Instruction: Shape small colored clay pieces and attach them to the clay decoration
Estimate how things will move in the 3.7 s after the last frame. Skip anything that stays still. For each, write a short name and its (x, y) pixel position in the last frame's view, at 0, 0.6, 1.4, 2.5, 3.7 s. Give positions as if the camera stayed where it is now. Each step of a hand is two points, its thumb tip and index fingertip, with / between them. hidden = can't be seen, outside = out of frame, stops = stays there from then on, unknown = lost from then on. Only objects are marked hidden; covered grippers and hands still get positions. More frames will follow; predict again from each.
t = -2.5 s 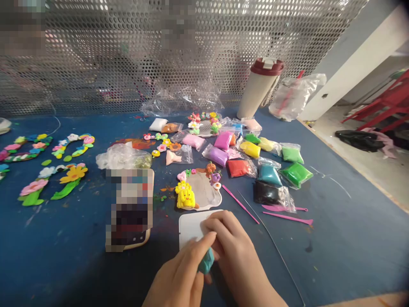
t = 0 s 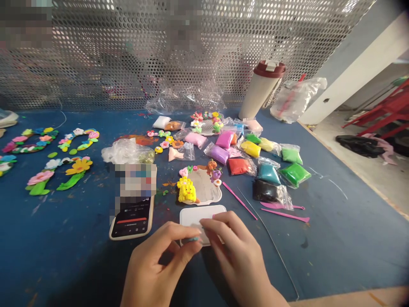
teal clay lump: (192, 240) (190, 224) (197, 238) (219, 234) (221, 237)
left hand: (198, 239)/(198, 240) (178, 232)/(185, 237) (197, 239)/(201, 227) (197, 238)/(206, 236) (198, 240)/(209, 246)
right hand: (212, 231)/(200, 228) (196, 243)/(182, 228) (232, 227)/(219, 219) (220, 236)/(217, 239) (215, 237)/(211, 239)

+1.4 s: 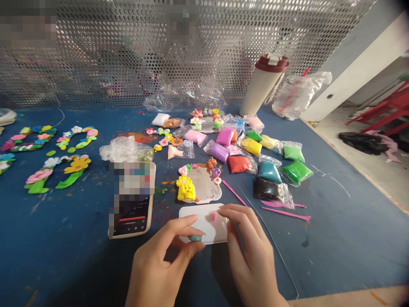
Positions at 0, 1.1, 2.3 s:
teal clay lump: (196, 238) (218, 233) (220, 236)
left hand: (196, 238)/(200, 226) (196, 237)/(205, 236) (197, 240)/(207, 246)
right hand: (232, 226)/(218, 218) (220, 235)/(216, 239) (214, 237)/(210, 239)

